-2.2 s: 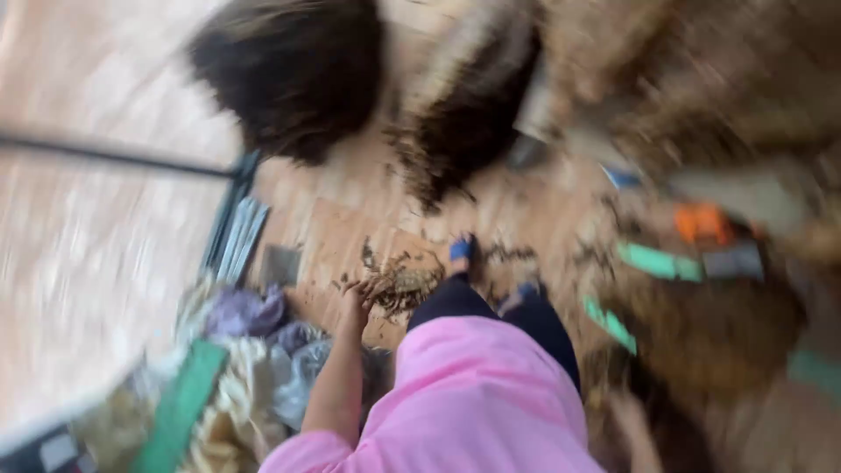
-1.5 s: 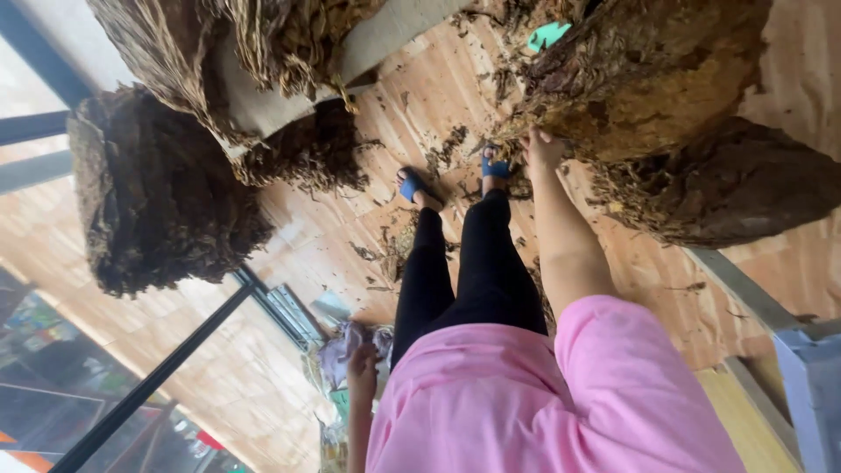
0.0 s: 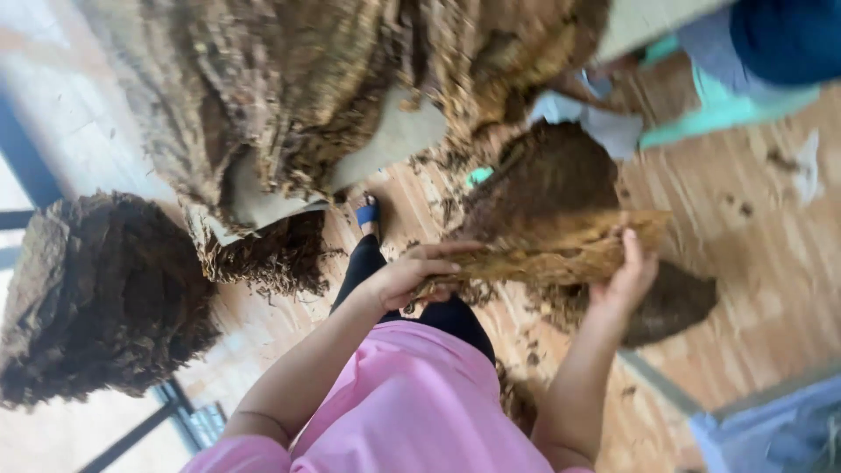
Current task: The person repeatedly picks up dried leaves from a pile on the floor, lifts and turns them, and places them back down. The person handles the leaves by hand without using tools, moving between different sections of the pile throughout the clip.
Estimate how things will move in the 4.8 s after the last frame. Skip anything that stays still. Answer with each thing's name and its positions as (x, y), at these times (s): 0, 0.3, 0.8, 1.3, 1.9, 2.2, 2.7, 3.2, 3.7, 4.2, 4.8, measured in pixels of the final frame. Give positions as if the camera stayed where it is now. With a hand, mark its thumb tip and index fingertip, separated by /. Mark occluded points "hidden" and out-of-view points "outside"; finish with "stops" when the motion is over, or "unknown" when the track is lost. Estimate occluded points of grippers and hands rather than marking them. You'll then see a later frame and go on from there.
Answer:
light golden dried leaf: (552, 252) (463, 105) outside outside outside outside outside hidden hidden hidden hidden
wrinkled reddish-brown dried leaf: (545, 177) (545, 177) (545, 177) (545, 177) (545, 177) (545, 177) (545, 177) (545, 177) (548, 229) (541, 209) (515, 221)
left hand: (457, 267)/(474, 242) (336, 161)/(371, 145) outside outside outside outside outside (295, 210)/(311, 198) (296, 265)/(314, 264) (415, 268)/(415, 248) (429, 239)/(443, 228)
right hand: (624, 228)/(637, 221) (532, 38)/outside outside outside outside outside outside (538, 235)/(542, 237) (476, 234)/(476, 242) (472, 246)/(470, 257) (553, 209)/(574, 218)

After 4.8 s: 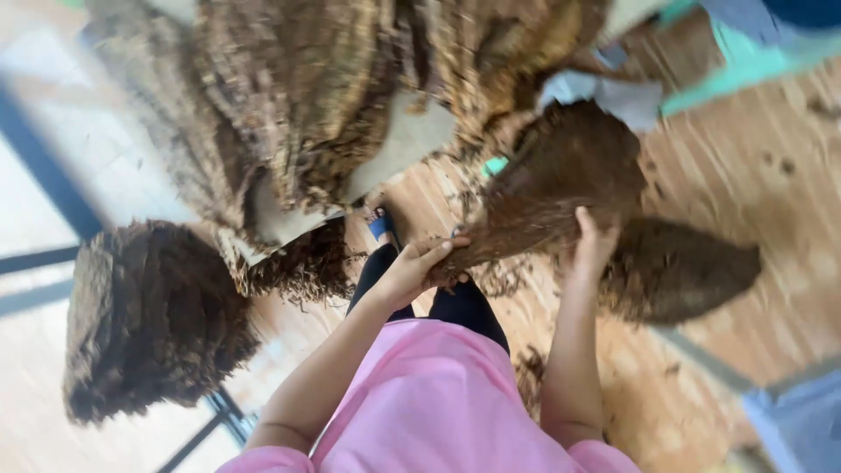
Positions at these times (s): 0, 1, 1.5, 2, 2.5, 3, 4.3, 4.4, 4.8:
wrinkled reddish-brown dried leaf: (539, 217) (291, 45) (279, 84) (274, 121) stops
small dark dried leaf: (578, 142) (578, 142) (578, 142) (576, 188) (601, 197) (521, 262) (177, 162) (185, 153) (185, 153)
broad copper-brown dried leaf: hidden hidden hidden hidden hidden (571, 183) (571, 183) (571, 183) (551, 202)
left hand: (455, 248)/(467, 235) (279, 179)/(266, 159) (310, 187)/(295, 170) (328, 288)/(325, 272) (463, 253)/(460, 245) (502, 263)/(497, 258) (213, 211)/(192, 211) (207, 239)/(185, 239) (256, 340)/(246, 331)
right hand: (577, 201)/(599, 208) (347, 62)/(382, 13) (553, 246)/(566, 243) (478, 240)/(471, 228) (464, 289)/(470, 274) (549, 293)/(547, 293) (531, 253)/(538, 256) (518, 253)/(524, 256) (465, 250)/(486, 260)

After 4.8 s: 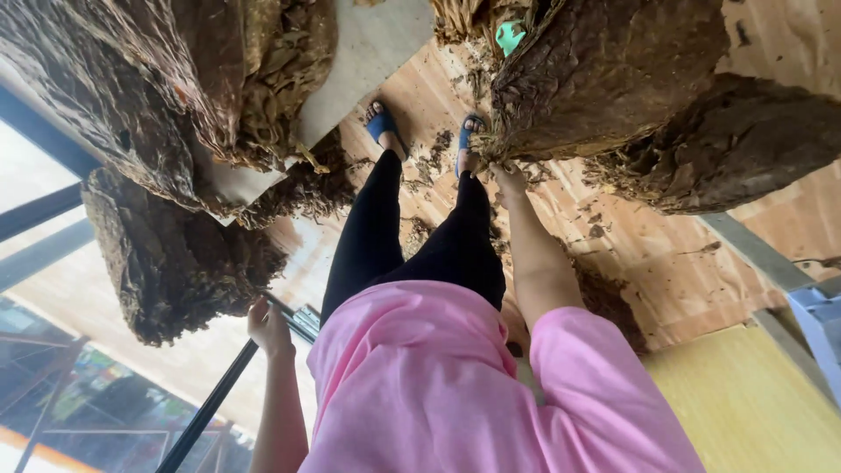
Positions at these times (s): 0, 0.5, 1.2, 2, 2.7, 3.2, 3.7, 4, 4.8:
broad copper-brown dried leaf: (605, 79) (652, 92) (590, 153) outside outside outside outside stops
yellow-olive dried leaf: hidden hidden (632, 30) (632, 30) (632, 30) (632, 30) (622, 77) (619, 71) (627, 119)
left hand: (270, 299)/(258, 289) (486, 177)/(492, 178) (487, 171)/(477, 171) (166, 60)/(105, 62) outside outside (357, 201)/(362, 180) (355, 209)/(362, 189) (522, 255)/(529, 177)
right hand: (491, 159)/(517, 165) (553, 182)/(550, 194) (632, 116)/(708, 85) outside outside outside (518, 138)/(531, 136) (521, 119)/(525, 136) (586, 203)/(527, 188)

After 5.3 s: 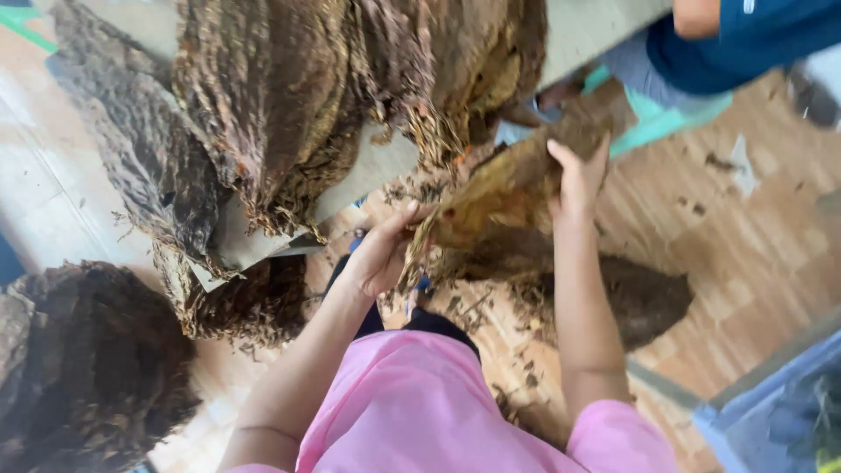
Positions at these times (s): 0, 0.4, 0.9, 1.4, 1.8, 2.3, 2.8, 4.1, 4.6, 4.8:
yellow-olive dried leaf: (506, 191) outside outside (442, 22) (439, 111) (439, 111) (439, 111) hidden hidden hidden
grey-brown dried leaf: (506, 256) (506, 256) (506, 256) (506, 256) (512, 233) (509, 230) (532, 218) outside outside outside
left hand: (416, 206)/(436, 204) (389, 1)/outside (426, 60)/(392, 22) (420, 123)/(396, 82) (353, 234)/(354, 212) (371, 276)/(380, 262) (493, 240)/(486, 240) (411, 53)/outside (426, 69)/(384, 31) (428, 81)/(394, 47)
right hand: (556, 133)/(608, 126) outside outside (557, 97)/(578, 82) (465, 281)/(464, 279) (421, 268)/(426, 273) (460, 276)/(462, 272) unknown

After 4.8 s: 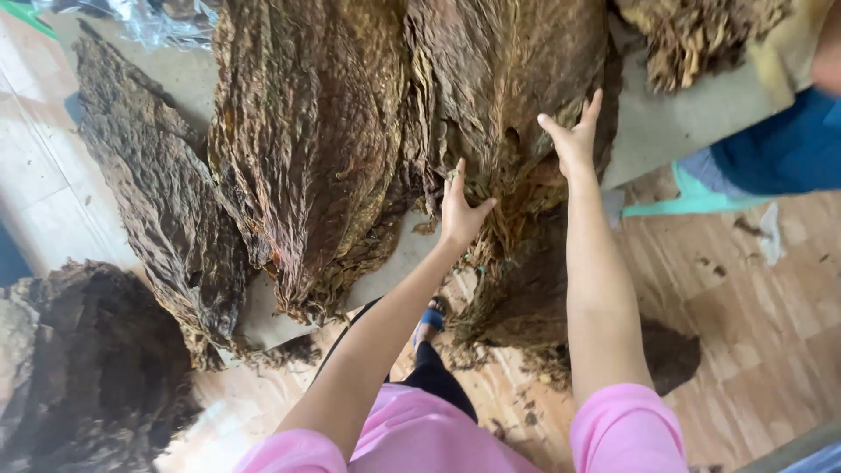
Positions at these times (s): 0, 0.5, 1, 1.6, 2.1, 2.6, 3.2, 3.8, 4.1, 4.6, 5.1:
grey-brown dried leaf: (506, 72) (500, 261) stops
dark brown dried leaf: (523, 296) (523, 296) (545, 284) (555, 289) (510, 330) (147, 307) (200, 266) (160, 216) stops
large torn olive-brown leaf: hidden hidden hidden hidden (550, 263) (550, 263) (550, 263) (537, 288) (538, 283) (544, 288) (567, 315)
left hand: (495, 197)/(461, 152) (394, 302)/(395, 273) (424, 348)/(436, 332) (464, 369)/(477, 358) (473, 344)/(465, 331) (156, 325)/(143, 304) (223, 292)/(201, 287) (267, 435)/(248, 422) (348, 394)/(346, 377) (481, 350)/(470, 334) (525, 400)/(519, 374)
right hand: (541, 112)/(603, 87) (515, 331)/(506, 333) (477, 300)/(481, 316) (495, 316)/(492, 324) (470, 377)/(469, 367) (548, 352)/(544, 350) (486, 367)/(490, 371) (492, 318)/(492, 333) (505, 328)/(495, 334) (502, 342)/(494, 346) (582, 367)/(544, 339)

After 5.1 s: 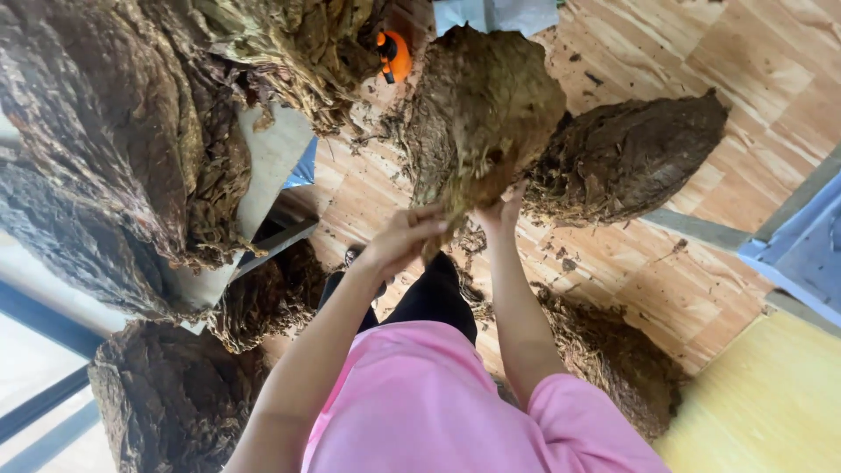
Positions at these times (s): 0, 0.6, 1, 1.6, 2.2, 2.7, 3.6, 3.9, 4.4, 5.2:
large torn olive-brown leaf: (493, 125) (483, 209) outside outside (31, 55) (65, 62) stops
rounded olive-tan dried leaf: hidden (473, 128) (473, 128) (473, 128) (473, 128) (473, 128) (488, 115) (486, 110) (494, 107) (491, 116)
left hand: (447, 225)/(445, 206) (309, 283)/(361, 229) (109, 219)/(132, 179) (13, 243)/outside (162, 207)/(107, 191) (184, 282)/(142, 275) (290, 285)/(297, 271) (313, 263)/(322, 255) (437, 193)/(436, 193) (415, 226)/(418, 223)
right hand: (530, 170)/(488, 166) (579, 129)/(583, 105) outside outside (178, 15)/outside (477, 180)/(476, 177) (439, 176)/(449, 186) (441, 172)/(452, 179) (442, 203)/(446, 205) (524, 143)/(497, 145)

